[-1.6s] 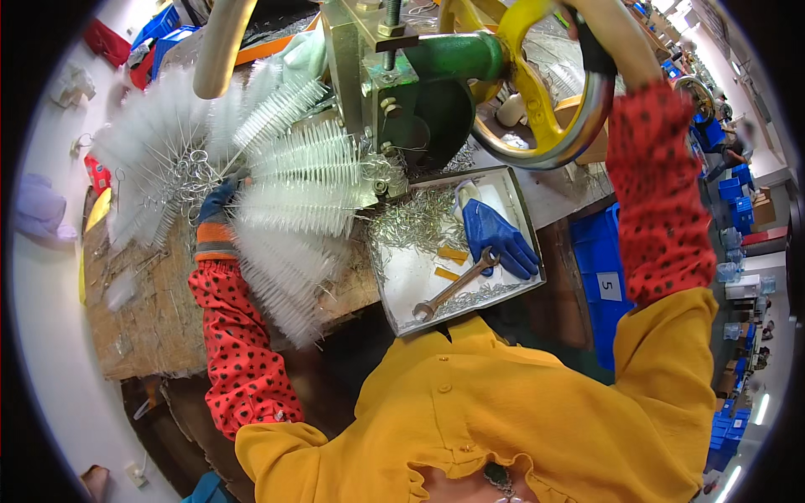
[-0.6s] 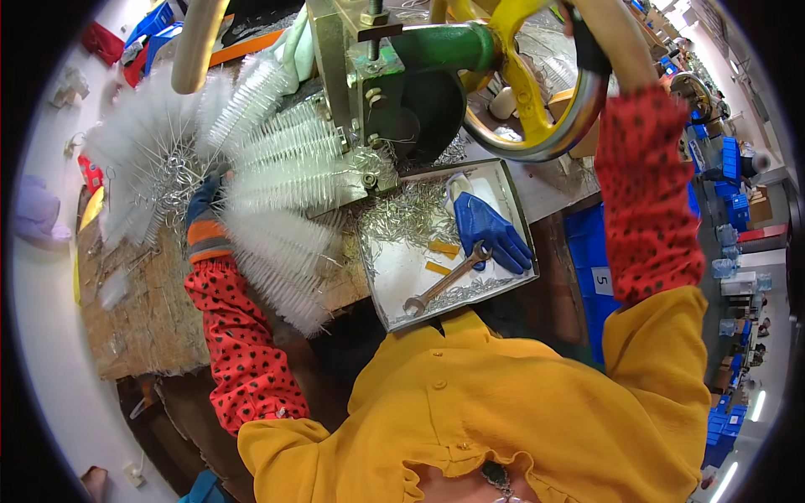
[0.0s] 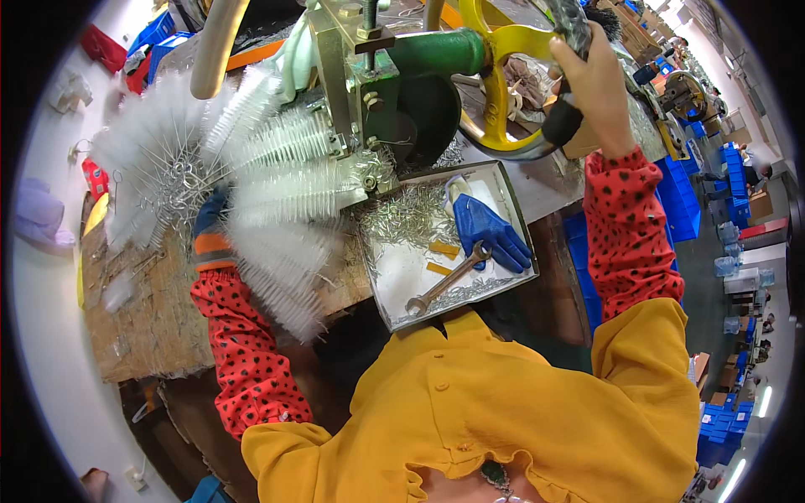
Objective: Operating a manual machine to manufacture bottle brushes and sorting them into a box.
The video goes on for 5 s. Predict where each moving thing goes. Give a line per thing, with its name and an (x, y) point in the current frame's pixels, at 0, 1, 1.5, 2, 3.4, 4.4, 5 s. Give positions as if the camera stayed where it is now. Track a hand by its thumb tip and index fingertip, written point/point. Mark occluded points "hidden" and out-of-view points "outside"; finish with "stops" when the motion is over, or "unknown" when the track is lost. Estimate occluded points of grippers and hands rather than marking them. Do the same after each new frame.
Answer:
bunch of white bottle brushes: (279, 195) (273, 179) (276, 191) (275, 181) (276, 187) (271, 177) (268, 174)
left hand: (220, 189)/(230, 183) (214, 174)/(221, 174) (219, 181)/(231, 180) (219, 181)/(228, 175) (220, 192)/(226, 183) (220, 183)/(216, 172) (210, 171)/(221, 166)
right hand: (551, 38)/(561, 42) outside (540, 104)/(569, 94) outside (540, 112)/(569, 102) (563, 82)/(583, 75) outside

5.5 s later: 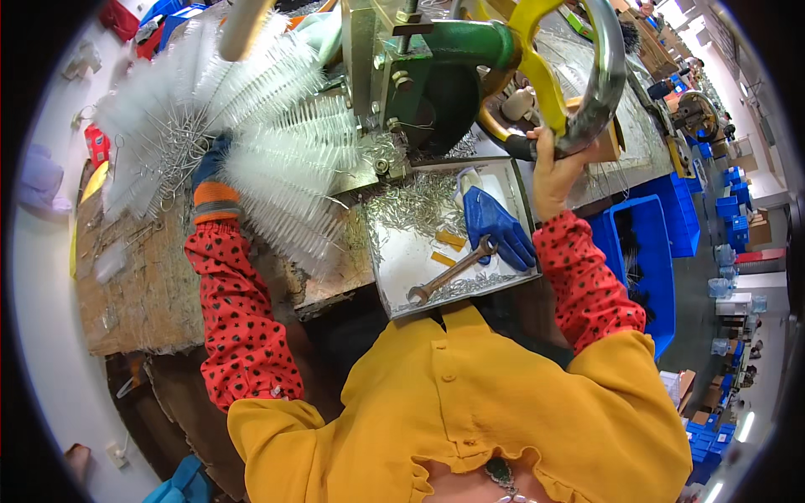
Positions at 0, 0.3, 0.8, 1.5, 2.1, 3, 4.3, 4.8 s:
bunch of white bottle brushes: (277, 151) (267, 149) (269, 139) (277, 147) (276, 148) (282, 127) (270, 124) (270, 128)
left hand: (216, 135)/(231, 131) (229, 155)/(221, 148) (235, 145)/(230, 136) (237, 159)/(235, 146) (237, 162)/(234, 146) (247, 154)/(242, 141) (242, 155)/(239, 143) (240, 139)/(241, 134)
right hand: (561, 109)/(589, 103) (586, 63)/(595, 60) outside (578, 71)/(592, 65) outside/(580, 2) outside outside (570, 92)/(591, 87)

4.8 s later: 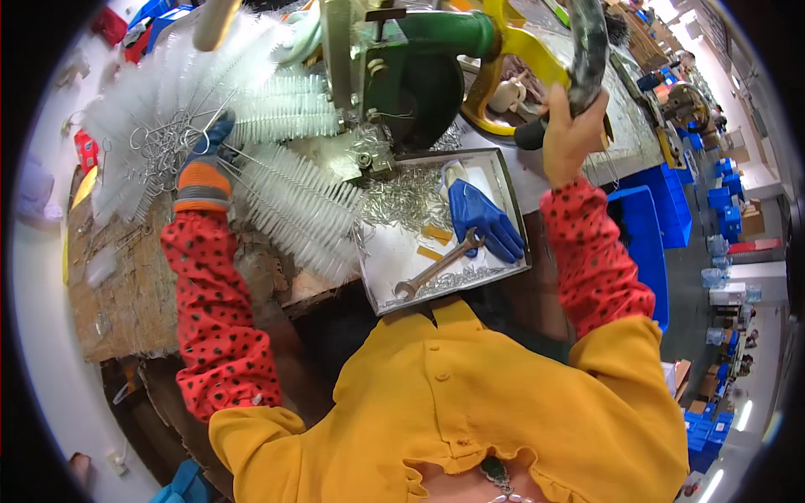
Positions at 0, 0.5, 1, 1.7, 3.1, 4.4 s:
bunch of white bottle brushes: (258, 128) (259, 131) (255, 135) (262, 125) (262, 122) (228, 106)
left hand: (228, 140)/(230, 134) (223, 128)/(220, 128) (206, 143)/(209, 146) (215, 141)/(211, 154) (215, 114)/(190, 134) (174, 142)/(166, 145)
right hand: (552, 91)/(574, 85) (539, 101)/(564, 95) (549, 97)/(567, 93) outside (546, 97)/(570, 90) (559, 5)/(567, 7)

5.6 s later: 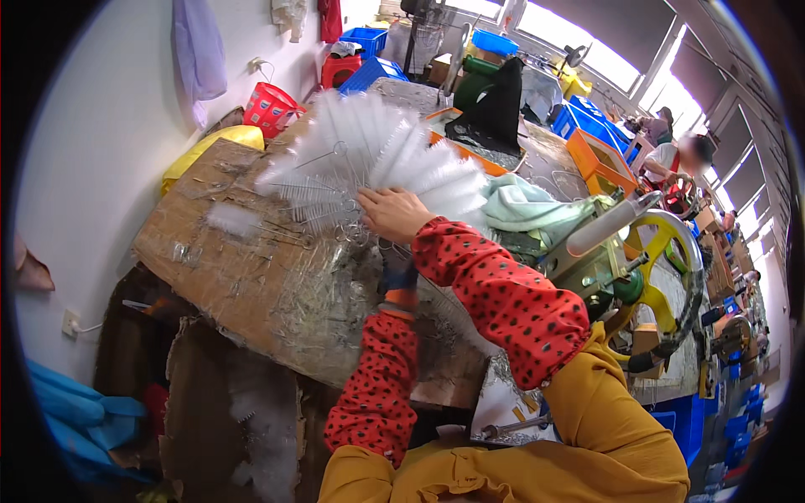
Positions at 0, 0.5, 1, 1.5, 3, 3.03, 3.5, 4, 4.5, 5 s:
bunch of white bottle brushes: (421, 220) (424, 243) (398, 292) (421, 279) (423, 329) (409, 330) (278, 448) (193, 502) (225, 449) (256, 421)
single white bottle brush: hidden hidden hidden hidden (421, 210) (421, 208) (402, 215) (417, 265) (465, 315) (487, 336)
left hand: (411, 243)/(393, 225) (366, 256)/(367, 234) (367, 258)/(364, 237) (477, 322)/(467, 297) (446, 395)/(439, 379) (432, 391)/(425, 374) (267, 465)/(253, 465) (185, 428)/(179, 424) (265, 420)/(260, 420) (214, 412)/(216, 415)
right hand: (368, 219)/(364, 199) (361, 257)/(355, 234) (393, 317)/(402, 257) (430, 347)/(427, 325) (405, 189)/(395, 185) (416, 175)/(402, 169) (445, 181)/(439, 169) (444, 232)/(428, 210) (484, 280)/(475, 263) (520, 304)/(512, 284)

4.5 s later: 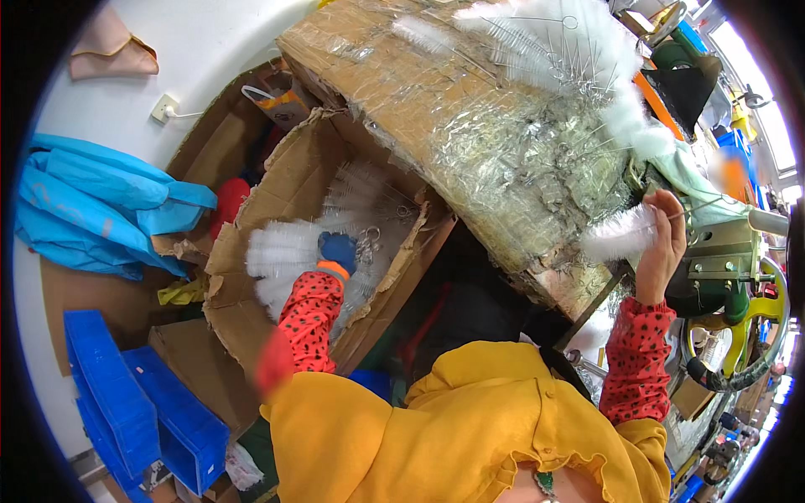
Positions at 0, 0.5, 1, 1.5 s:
bunch of white bottle brushes: (299, 258) (348, 241) (417, 228) (417, 228)
single white bottle brush: (629, 231) (636, 263) (655, 217) (620, 208)
left hand: (350, 247)/(344, 246) (296, 223)/(297, 227) (354, 163)/(345, 150) (571, 139)/(569, 135)
right hand: (661, 209)/(659, 190) (678, 251)/(679, 230) (686, 240)/(675, 237) (602, 253)/(602, 234)

